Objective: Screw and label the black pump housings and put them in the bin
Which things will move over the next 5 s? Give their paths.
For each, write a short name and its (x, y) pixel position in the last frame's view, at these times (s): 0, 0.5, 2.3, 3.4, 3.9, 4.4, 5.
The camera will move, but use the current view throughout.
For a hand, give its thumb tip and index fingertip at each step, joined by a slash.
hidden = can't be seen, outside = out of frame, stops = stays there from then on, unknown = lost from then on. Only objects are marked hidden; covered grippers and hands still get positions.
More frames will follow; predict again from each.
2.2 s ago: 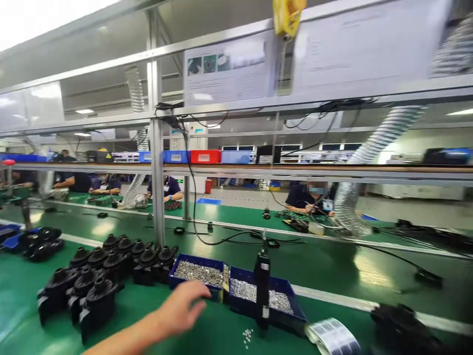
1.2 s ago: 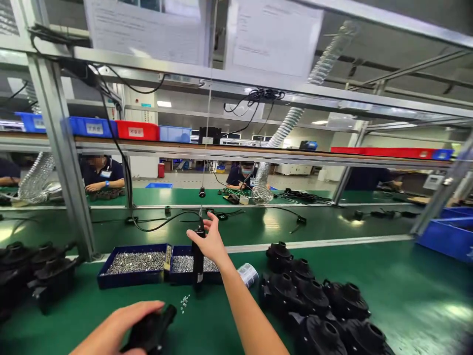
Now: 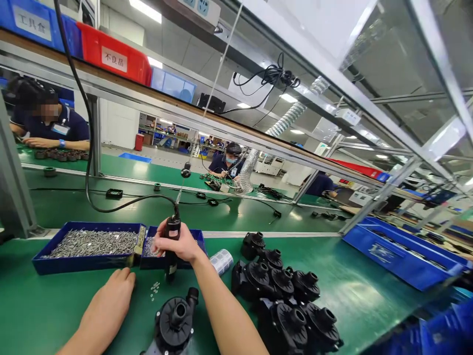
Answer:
black pump housing: (174, 324) (174, 324) (176, 321) hidden hidden hidden (150, 348)
black electric screwdriver: (171, 246) (185, 243) (181, 263) (172, 275) (173, 270) (174, 270) (184, 263)
left hand: (118, 288)/(131, 286) (119, 289)/(128, 294) (170, 323)/(155, 328) unknown
right hand: (153, 244)/(159, 233) (163, 235)/(176, 230) (162, 269)/(172, 247) (138, 284)/(158, 250) (143, 285)/(159, 251) (142, 289)/(160, 256) (149, 275)/(164, 255)

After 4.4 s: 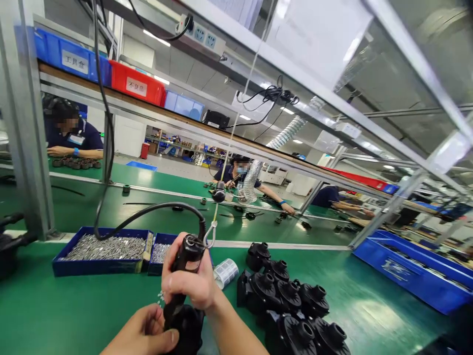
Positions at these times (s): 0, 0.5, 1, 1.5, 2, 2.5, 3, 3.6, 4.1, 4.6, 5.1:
black pump housing: hidden (169, 341) (169, 341) (169, 341) (182, 325) (187, 321) (193, 318) (178, 316) (179, 320) (172, 331) (163, 336)
black electric screwdriver: (183, 276) (188, 271) (188, 266) (190, 263) (189, 257) (187, 258) (187, 256) (194, 255) (193, 255) (204, 257) (187, 269)
right hand: (160, 289)/(173, 260) (166, 276)/(178, 259) (165, 261)/(175, 253) (167, 253)/(179, 249) (166, 251)/(177, 248) (167, 250)/(182, 252) (166, 252)/(181, 253) (173, 238)/(183, 240) (171, 242)/(181, 240) (189, 244)/(197, 238) (177, 265)/(186, 252)

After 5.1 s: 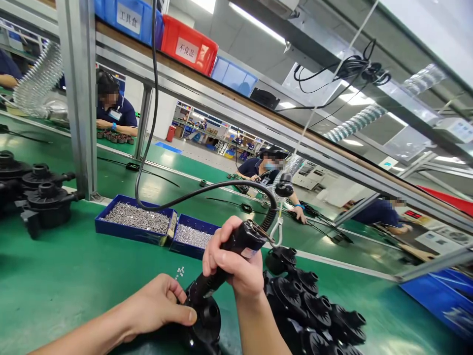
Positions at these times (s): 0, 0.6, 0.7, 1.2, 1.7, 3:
black pump housing: (202, 323) (200, 322) (200, 325) (197, 340) (197, 340) (195, 326)
black electric screwdriver: (225, 259) (224, 262) (224, 261) (233, 267) (227, 261) (226, 261)
left hand: (198, 317)/(184, 307) (202, 318)/(184, 304) (202, 319)/(184, 304) (192, 280)/(182, 292) (166, 268)/(172, 273) (198, 332)/(184, 325)
right hand: (216, 252)/(224, 240) (215, 272)/(225, 254) (217, 273)/(226, 255) (223, 291)/(226, 265) (205, 253)/(215, 244) (218, 252)/(227, 244)

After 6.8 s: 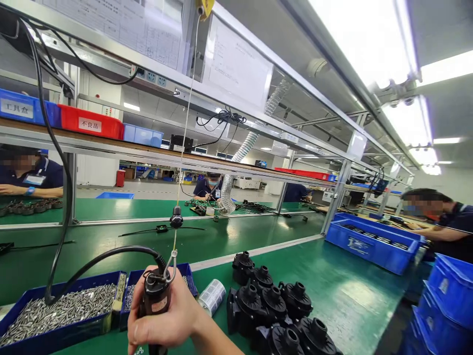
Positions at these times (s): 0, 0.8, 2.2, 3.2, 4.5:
black electric screwdriver: (157, 311) (164, 309) (160, 311) (164, 311) (137, 286)
left hand: (159, 337)/(140, 316) (154, 324)/(130, 329) outside outside unknown
right hand: outside/(131, 306) (153, 335)/(143, 308) (133, 324)/(146, 296) (121, 327)/(131, 307) (103, 309)/(123, 296)

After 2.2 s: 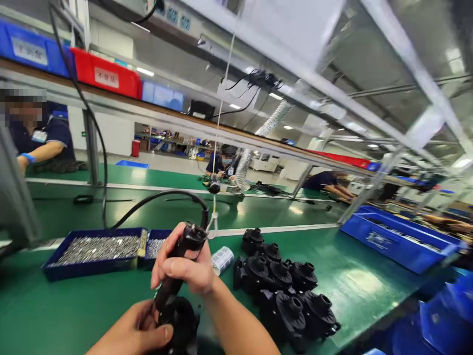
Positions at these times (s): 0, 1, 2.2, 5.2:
black pump housing: (180, 325) (173, 332) hidden outside
black electric screwdriver: (180, 264) (182, 265) (159, 242) (177, 224)
right hand: (162, 272)/(171, 251) (151, 271)/(158, 257) (134, 255)/(148, 248) (201, 267)/(219, 241)

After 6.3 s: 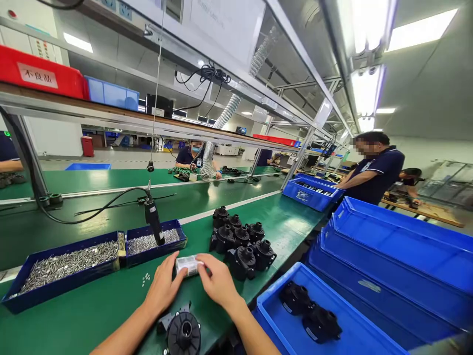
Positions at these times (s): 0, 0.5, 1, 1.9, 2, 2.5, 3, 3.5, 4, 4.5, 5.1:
black pump housing: (183, 333) (183, 333) (183, 333) (183, 333) (183, 333) (183, 333) (183, 333) (183, 333) (176, 314) (172, 302) (172, 301)
roll of silver labels: (188, 265) (188, 275) (189, 282) (188, 285) (189, 286) (190, 285) (192, 289) (186, 269) (184, 259) stops
small silver label: hidden hidden hidden hidden hidden hidden (205, 253) (220, 260) (214, 280) (193, 275) (192, 273)
small silver label: hidden hidden hidden hidden hidden hidden (193, 277) (207, 274) (204, 317) (183, 323) (180, 320)
left hand: (182, 269)/(179, 254) (185, 282)/(190, 263) (186, 272)/(187, 279) (185, 272)/(186, 278) (185, 273)/(187, 278) (187, 272)/(185, 279) (191, 278)/(193, 281) (181, 262)/(181, 260) (179, 297)/(184, 298) (175, 271)/(178, 267) (176, 270)/(178, 268)
right hand: (199, 268)/(192, 259) (198, 277)/(196, 266) (198, 272)/(197, 275) (199, 275)/(199, 272) (198, 276)/(199, 275) (200, 272)/(199, 274) (201, 276)/(205, 255) (215, 278)/(223, 264) (211, 311)/(215, 283) (187, 313)/(194, 280) (185, 311)/(193, 278)

